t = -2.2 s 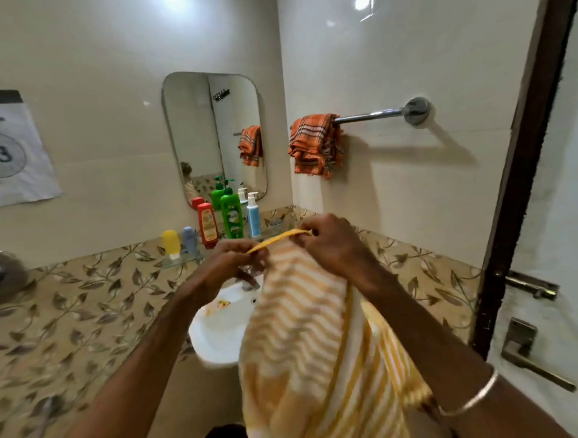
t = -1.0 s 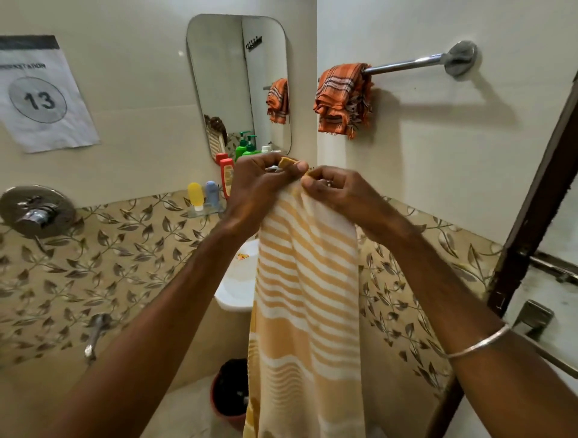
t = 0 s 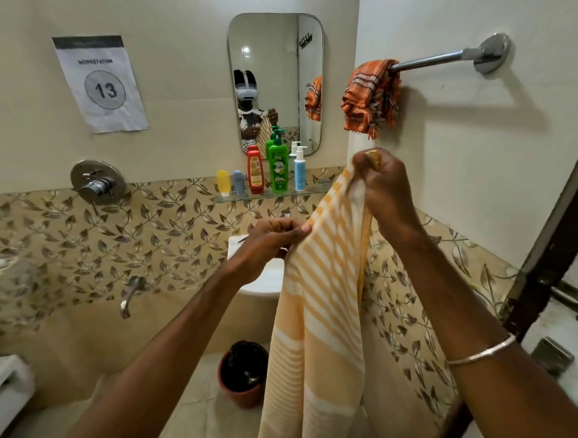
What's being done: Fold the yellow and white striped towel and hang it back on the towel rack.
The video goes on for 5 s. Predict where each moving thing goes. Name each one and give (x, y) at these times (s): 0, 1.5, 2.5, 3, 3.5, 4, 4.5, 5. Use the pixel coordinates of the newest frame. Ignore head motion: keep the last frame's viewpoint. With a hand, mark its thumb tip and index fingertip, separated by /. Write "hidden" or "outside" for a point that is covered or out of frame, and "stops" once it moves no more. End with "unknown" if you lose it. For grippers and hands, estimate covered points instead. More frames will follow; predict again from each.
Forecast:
yellow and white striped towel: (321, 303) (317, 314) (313, 324) (302, 335) (303, 335) (300, 338) (307, 348) (300, 345)
left hand: (308, 226)/(312, 238) (300, 230)/(304, 227) (301, 230)/(301, 231) (296, 238)/(300, 236) (288, 244)/(292, 239) (294, 235)/(296, 232) (290, 245)/(294, 243) (294, 241)/(295, 240)
right hand: (359, 154)/(349, 160) (306, 222)/(306, 191) (308, 224)/(311, 228) (306, 239)/(300, 232) (299, 236)/(300, 232) (302, 241)/(302, 241) (298, 259)/(289, 246) (292, 257)/(287, 244)

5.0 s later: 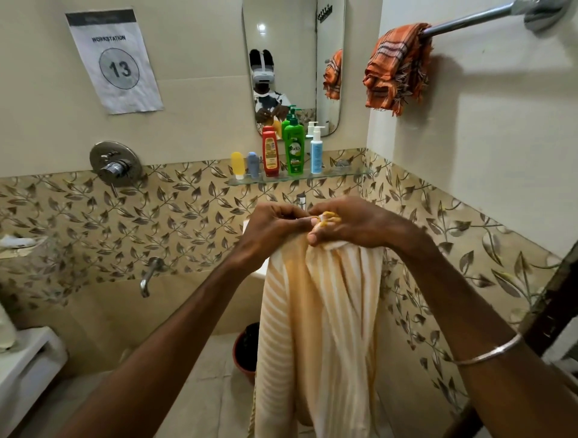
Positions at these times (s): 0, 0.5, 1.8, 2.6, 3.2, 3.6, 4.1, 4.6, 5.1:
yellow and white striped towel: (316, 330) (333, 310) (318, 333) (320, 334) (320, 344) (317, 334) (321, 316) (319, 341) (303, 338)
left hand: (311, 221)/(312, 220) (300, 226)/(303, 227) (308, 230)/(310, 225) (275, 254)/(275, 254) (291, 244)/(298, 233) (276, 259)/(284, 241) (266, 222)/(266, 226) (288, 216)/(287, 221) (300, 223)/(303, 226)
right hand: (308, 238)/(303, 224) (351, 194)/(355, 177) (318, 232)/(319, 225) (321, 224)/(324, 224) (293, 243)/(294, 239) (310, 234)/(313, 234) (337, 223)/(340, 221) (345, 221)/(335, 213) (306, 224)/(313, 222)

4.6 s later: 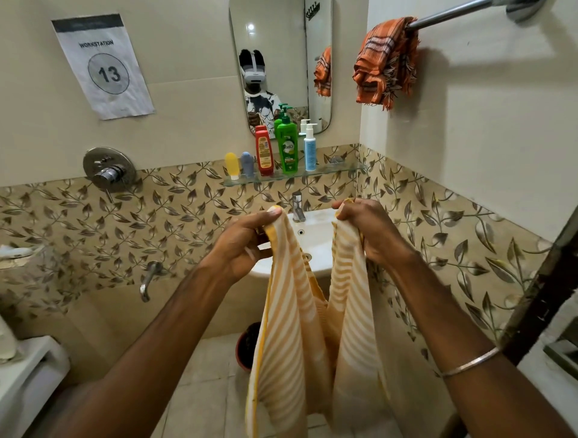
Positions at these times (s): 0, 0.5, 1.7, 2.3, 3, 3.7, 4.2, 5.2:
yellow and white striped towel: (318, 334) (302, 332) (301, 336) (281, 351) (291, 343) (287, 345) (306, 353) (299, 346)
left hand: (283, 213)/(282, 218) (295, 220)/(298, 222) (270, 216)/(284, 215) (265, 210)/(279, 205) (230, 195)/(243, 190) (234, 200)/(244, 194) (286, 248)/(284, 246) (309, 277)/(308, 231)
right hand: (339, 216)/(329, 208) (300, 220)/(307, 218) (282, 238)/(289, 227) (272, 249)/(277, 243) (268, 261)/(274, 264) (294, 249)/(299, 255) (296, 253)/(296, 251) (297, 264)/(293, 261)

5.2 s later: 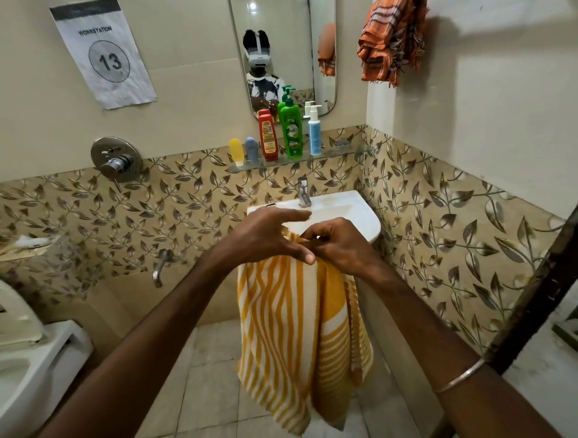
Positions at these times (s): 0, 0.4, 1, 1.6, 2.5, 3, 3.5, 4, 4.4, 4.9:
yellow and white striped towel: (303, 325) (322, 341) (293, 317) (286, 322) (314, 345) (301, 323) (300, 318) (308, 305) (299, 294) (303, 298)
left hand: (311, 258)/(311, 213) (316, 247)/(310, 240) (279, 209)/(279, 210) (276, 230)/(269, 209) (309, 254)/(321, 249) (299, 229)/(301, 235) (280, 213)/(282, 220) (257, 205)/(260, 212) (232, 205)/(235, 209) (226, 214)/(230, 218)
right hand: (300, 246)/(295, 243) (309, 247)/(307, 242) (316, 244)/(317, 245) (301, 248)/(304, 248) (317, 258)/(313, 248) (311, 255)/(314, 253) (340, 260)/(339, 256) (380, 244)/(377, 242) (398, 237)/(400, 231) (404, 223)/(402, 216)

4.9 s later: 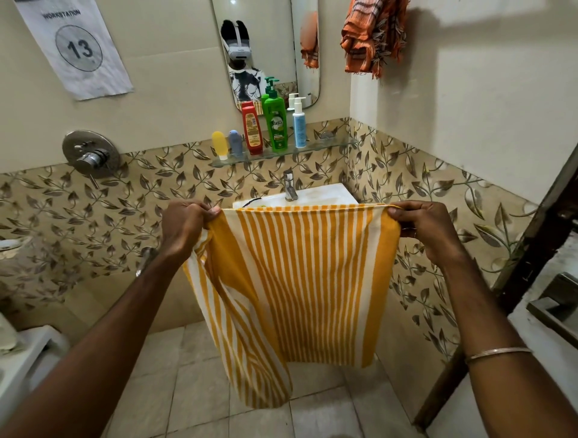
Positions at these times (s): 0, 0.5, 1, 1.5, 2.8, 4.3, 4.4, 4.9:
yellow and white striped towel: (294, 289) (298, 327) (296, 334) (294, 325) (296, 326) (276, 288) (276, 292) (302, 290)
left hand: (213, 207)/(216, 211) (219, 192)/(213, 208) (274, 191)/(265, 204) (281, 210)/(276, 211) (276, 208)/(281, 203) (205, 181)/(209, 174) (205, 186)/(207, 179) (222, 209)/(227, 198)
right hand: (390, 212)/(388, 205) (365, 221)/(355, 216) (294, 243)/(289, 233) (287, 228)/(283, 223) (281, 224)/(285, 212) (333, 244)/(345, 231) (346, 239)/(350, 220) (378, 214)/(373, 207)

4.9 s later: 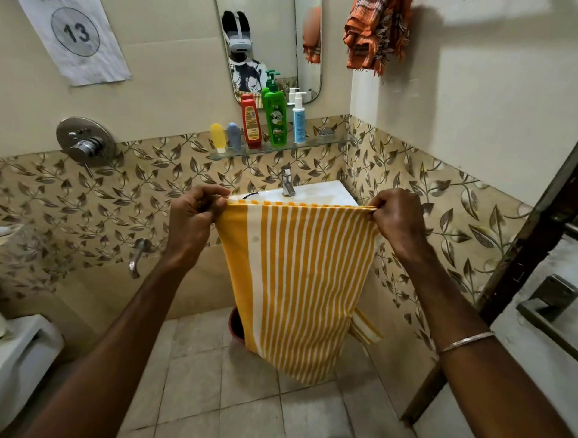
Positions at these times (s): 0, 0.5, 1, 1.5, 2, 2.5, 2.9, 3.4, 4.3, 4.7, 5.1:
yellow and white striped towel: (296, 284) (315, 297) (307, 304) (306, 287) (302, 286) (299, 283) (299, 287) (312, 285) (315, 288) (317, 285) (321, 311)
left hand: (219, 201)/(224, 190) (244, 214)/(244, 206) (233, 222)/(235, 220) (215, 220)/(220, 219) (202, 199)/(207, 201) (204, 202)/(210, 204) (213, 200)/(219, 199) (285, 240)/(293, 242) (275, 211)/(283, 214) (299, 206)/(307, 212) (293, 213)/(301, 218)
right hand: (375, 212)/(370, 204) (389, 210)/(389, 212) (373, 231)/(377, 223) (367, 214)/(369, 210) (361, 187)/(360, 190) (360, 191)/(358, 194) (369, 193)/(376, 187) (353, 194)/(363, 211) (347, 253)/(321, 214) (346, 251)/(313, 216) (353, 242)/(327, 217)

